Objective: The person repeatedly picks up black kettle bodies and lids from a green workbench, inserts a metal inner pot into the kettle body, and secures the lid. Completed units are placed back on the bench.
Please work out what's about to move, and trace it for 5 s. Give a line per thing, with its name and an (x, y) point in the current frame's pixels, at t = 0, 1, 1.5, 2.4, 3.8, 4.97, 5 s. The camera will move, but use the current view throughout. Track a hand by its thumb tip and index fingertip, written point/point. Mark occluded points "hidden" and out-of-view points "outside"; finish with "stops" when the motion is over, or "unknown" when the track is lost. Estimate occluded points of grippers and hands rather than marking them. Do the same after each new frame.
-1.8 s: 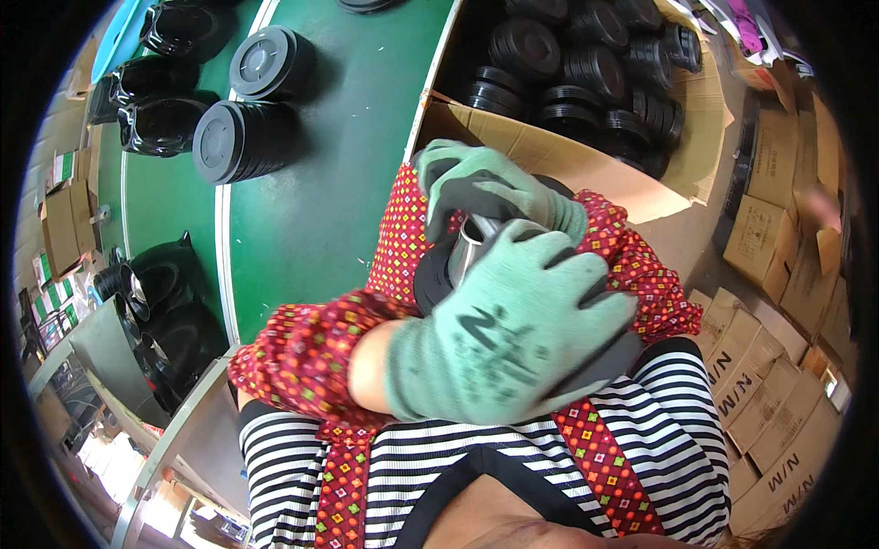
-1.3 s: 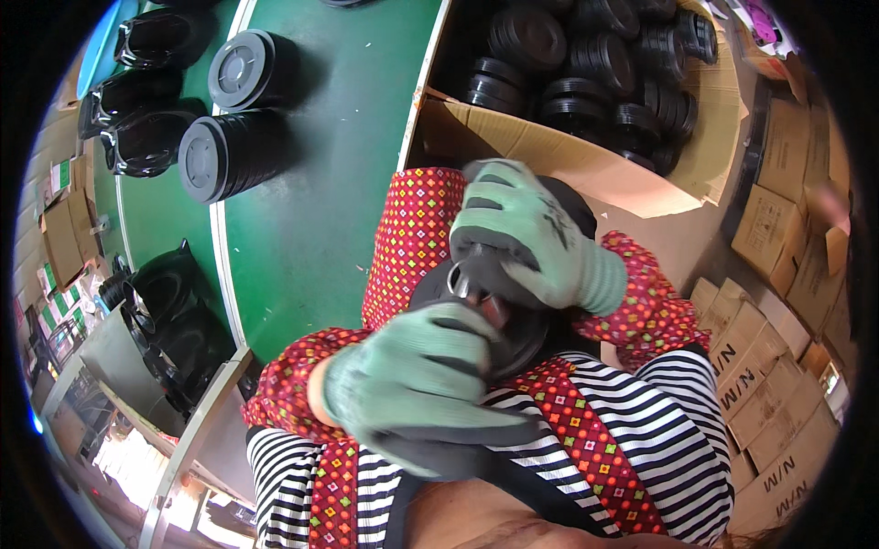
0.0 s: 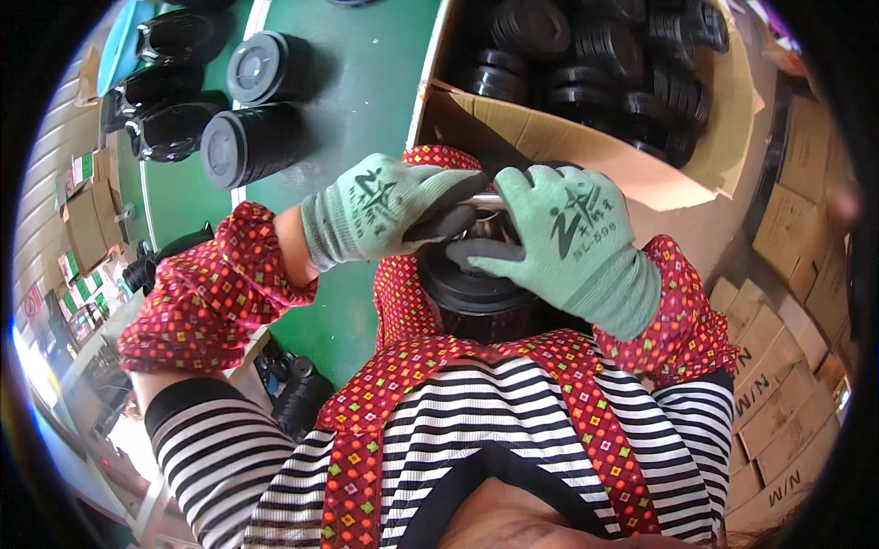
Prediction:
black kettle with fitted base: (481, 295) (467, 202) (141, 213) (150, 154) stops
metal T-handle wrench: (485, 209) (323, 206) stops
black kettle body with silver liner: (183, 259) (183, 259) (183, 259) (178, 254) (286, 289) (366, 240) (369, 242)
round black lid: hidden (266, 54) (266, 54) (266, 54) (266, 54) (310, 216) (293, 259)
left hand: (448, 231)/(479, 172) (416, 323)/(364, 251) (158, 235)/(170, 217) (197, 244)/(182, 257) (306, 271)/(251, 245) (347, 248)/(353, 212) (352, 248)/(359, 213)
right hand: (462, 251)/(510, 196) (533, 154)/(521, 116) (377, 183)/(368, 154) (391, 195)/(376, 173) (320, 272)/(308, 252) (338, 258)/(293, 133) (343, 312)/(285, 182)

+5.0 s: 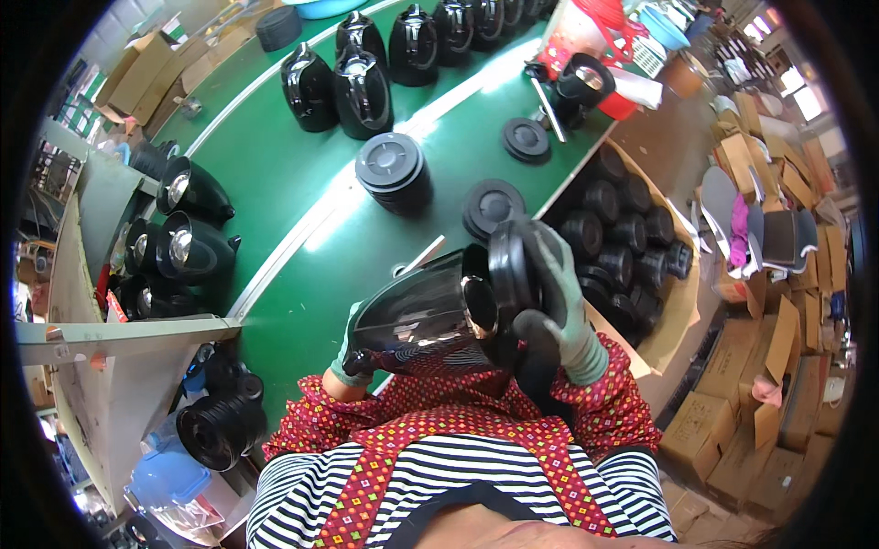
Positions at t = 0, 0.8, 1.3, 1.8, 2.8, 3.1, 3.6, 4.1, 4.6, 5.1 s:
black kettle body with silver liner: (423, 316) (497, 351) (495, 353) (503, 394) (431, 386) (451, 398) (484, 377) (492, 367) (458, 338) (439, 347)
round black lid: (514, 269) (602, 369) (595, 351) (582, 445) (554, 368) (546, 451) (587, 421) (607, 397) (608, 409) (632, 409)
left hand: (404, 312)/(417, 291) (440, 337)/(437, 296) (444, 338)/(428, 300) (443, 350)/(454, 320) (376, 388)/(352, 344) (423, 363)/(425, 334) (439, 344)/(442, 310) (439, 340)/(432, 296) (421, 312)/(436, 265) (464, 348)/(477, 309)
right hand: (504, 326)/(528, 228) (588, 392)/(604, 306) (592, 367)/(597, 293) (531, 477)/(586, 390) (542, 381)/(540, 315) (513, 486)/(558, 398) (555, 464)/(610, 349) (564, 425)/(602, 344) (560, 441)/(630, 370) (618, 442)/(646, 358)

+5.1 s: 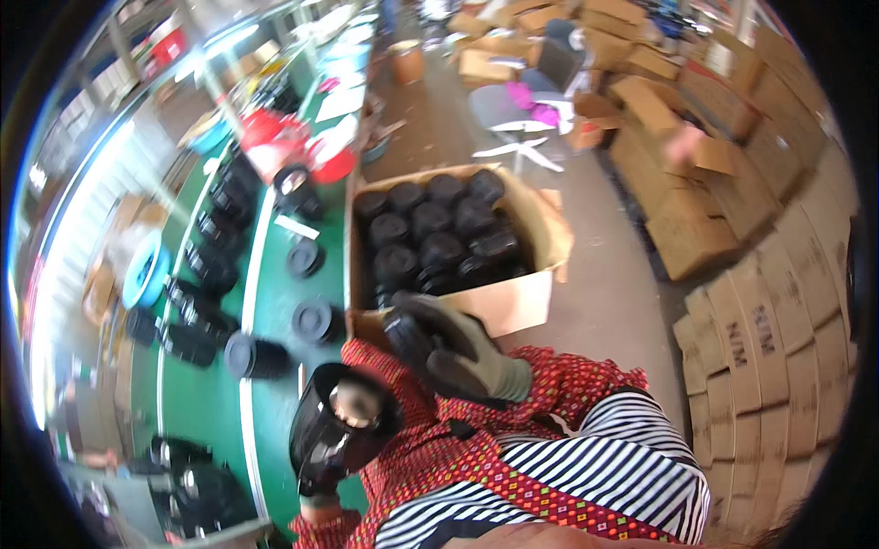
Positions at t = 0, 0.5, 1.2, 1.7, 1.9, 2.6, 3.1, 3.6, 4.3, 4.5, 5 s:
black kettle body with silver liner: (341, 425) (361, 417) (379, 403) (368, 413) (376, 407) (364, 407) (356, 386) (331, 402) (351, 373) (352, 383) (337, 418)
round black lid: (415, 346) (388, 378) (413, 325) (422, 322) (389, 347) (386, 365) (400, 331) (358, 368) (366, 320) (355, 330) (318, 393)
left hand: (348, 413)/(338, 385) (345, 421)/(358, 401) (354, 427)/(349, 399) (340, 432)/(340, 404) (349, 428)/(342, 405) (359, 425)/(358, 397) (333, 404)/(309, 384) (330, 392)/(341, 363) (346, 390)/(331, 364) (371, 390)/(352, 363) (380, 409)/(376, 382)
right hand: (427, 376)/(400, 307) (402, 412)/(370, 330) (423, 311)/(397, 286) (466, 279)/(404, 282) (410, 346)/(379, 295) (409, 409)/(361, 334) (391, 329)/(370, 302) (409, 428)/(345, 351) (330, 287)/(328, 322) (322, 334)/(319, 312) (347, 441)/(280, 399)

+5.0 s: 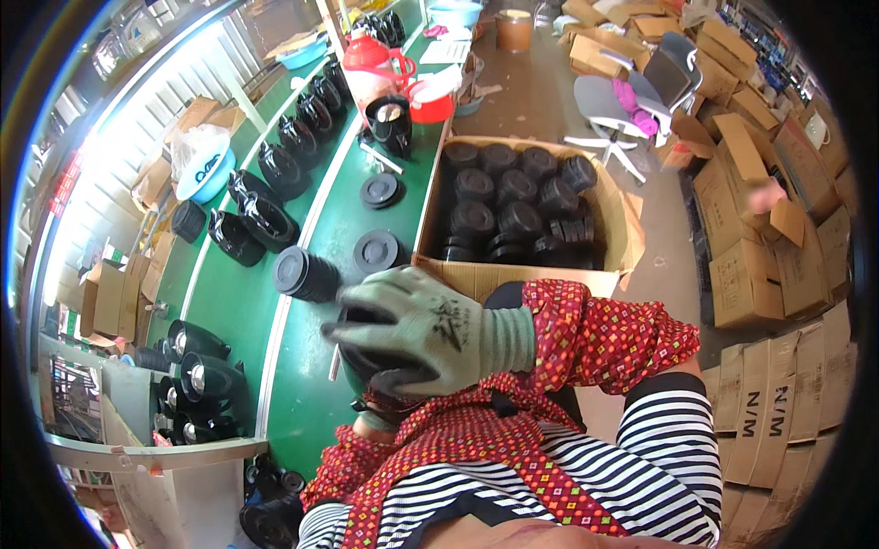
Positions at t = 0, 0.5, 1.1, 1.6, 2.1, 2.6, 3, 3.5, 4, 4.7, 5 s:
metal T-handle wrench: (335, 362) (335, 362) (335, 362) (335, 362) (335, 362) (335, 362) (335, 362) (335, 362) (335, 362) (348, 339) (366, 319)
black kettle body with silver liner: (378, 364) (379, 342) (377, 351) (397, 337) (377, 384) (384, 356) (396, 361) (407, 360) (434, 349) (458, 364) (430, 326)
round black lid: (374, 336) (442, 303) (427, 326) (457, 308) (428, 381) (442, 341) hidden hidden hidden (452, 327) (425, 305)
left hand: (420, 362)/(420, 334) (350, 357)/(330, 327) (397, 350)/(388, 311) (369, 353)/(355, 319) (406, 394)/(404, 341) (356, 337)/(350, 322) (386, 403)/(361, 329) (433, 408)/(426, 363) (456, 387)/(386, 317) (351, 359)/(328, 324) (363, 336)/(353, 310)
right hand: (390, 391)/(332, 335) (445, 297)/(412, 261) (439, 374)/(405, 308) (454, 290)/(436, 270) (459, 443)/(388, 402) (440, 366)/(434, 318) (448, 389)/(401, 341) (458, 390)/(420, 365) (495, 352)/(479, 333) (443, 342)/(441, 322) (447, 301)/(419, 279)

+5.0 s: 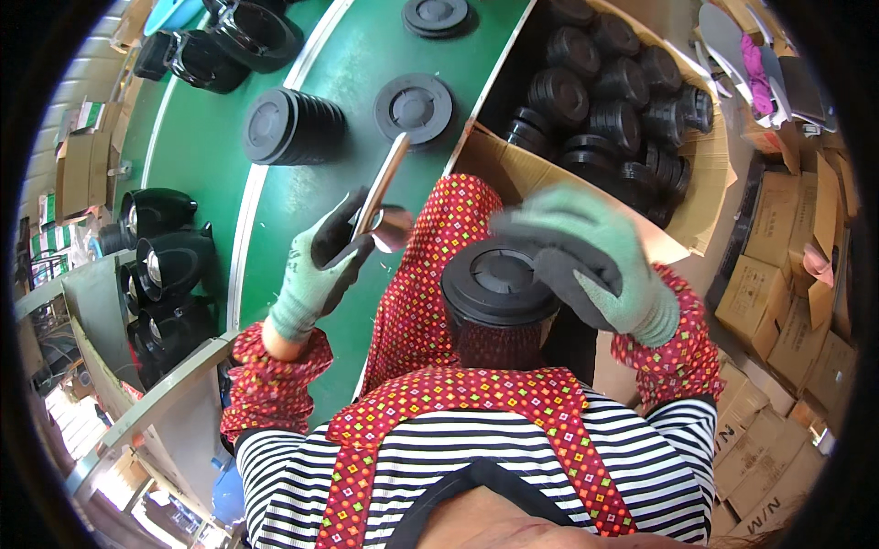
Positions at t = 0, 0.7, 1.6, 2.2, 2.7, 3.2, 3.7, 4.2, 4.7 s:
metal T-handle wrench: (380, 199) (507, 218) (513, 233) (516, 241) (514, 233) (507, 232) (414, 127) (304, 228) (304, 228)
black kettle body with silver liner: (500, 323) (470, 277) (500, 303) (520, 321) (511, 322) (499, 314) (501, 323) stops
round black lid: (501, 279) (471, 269) (498, 289) (516, 302) (506, 298) (496, 284) (509, 272) stops
left hand: (374, 241)/(363, 190) (596, 359)/(628, 296) (559, 303)/(557, 185) (477, 290)/(505, 201) (483, 257)/(503, 213) (489, 246)/(500, 215) (383, 152)/(378, 139) (297, 231)/(253, 210) (365, 210)/(405, 148)
right hand: (537, 282)/(504, 225) (488, 222)/(466, 215) (506, 278)/(475, 214) (494, 292)/(522, 230) (505, 283)/(529, 228) (492, 268)/(539, 227) (601, 184)/(611, 130) (688, 209)/(664, 172) (600, 236)/(571, 187)

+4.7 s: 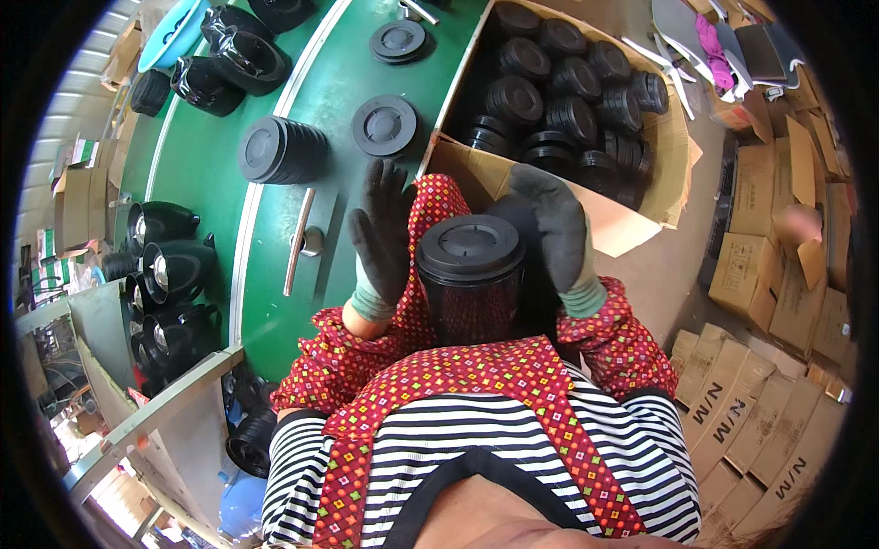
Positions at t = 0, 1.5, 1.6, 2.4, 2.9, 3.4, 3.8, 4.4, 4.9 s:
black kettle body with silver liner: (471, 299) (471, 299) (471, 299) (461, 276) (437, 171) (338, 47) (326, 58) stops
round black lid: (470, 246) (456, 226) (453, 220) (417, 81) (430, 75) stops
black kettle body with silver liner: (161, 225) (161, 225) (161, 225) (161, 225) (161, 225) (161, 225) (161, 225) (175, 199) (131, 146)
left hand: (346, 212)/(377, 161) (414, 219)/(419, 169) (443, 237)/(429, 177) (459, 323)/(452, 277) (416, 261)/(409, 227) (308, 258)/(271, 224) (157, 234)/(138, 215) (176, 195)/(164, 192) (157, 156)/(150, 130)
right hand: (550, 207)/(523, 173) (495, 217)/(473, 188) (477, 234)/(463, 199) (456, 90)/(450, 88) (464, 141)/(449, 129) (357, 21)/(363, 34) (378, 32)/(381, 48) (609, 225)/(599, 217) (510, 178)/(497, 154)

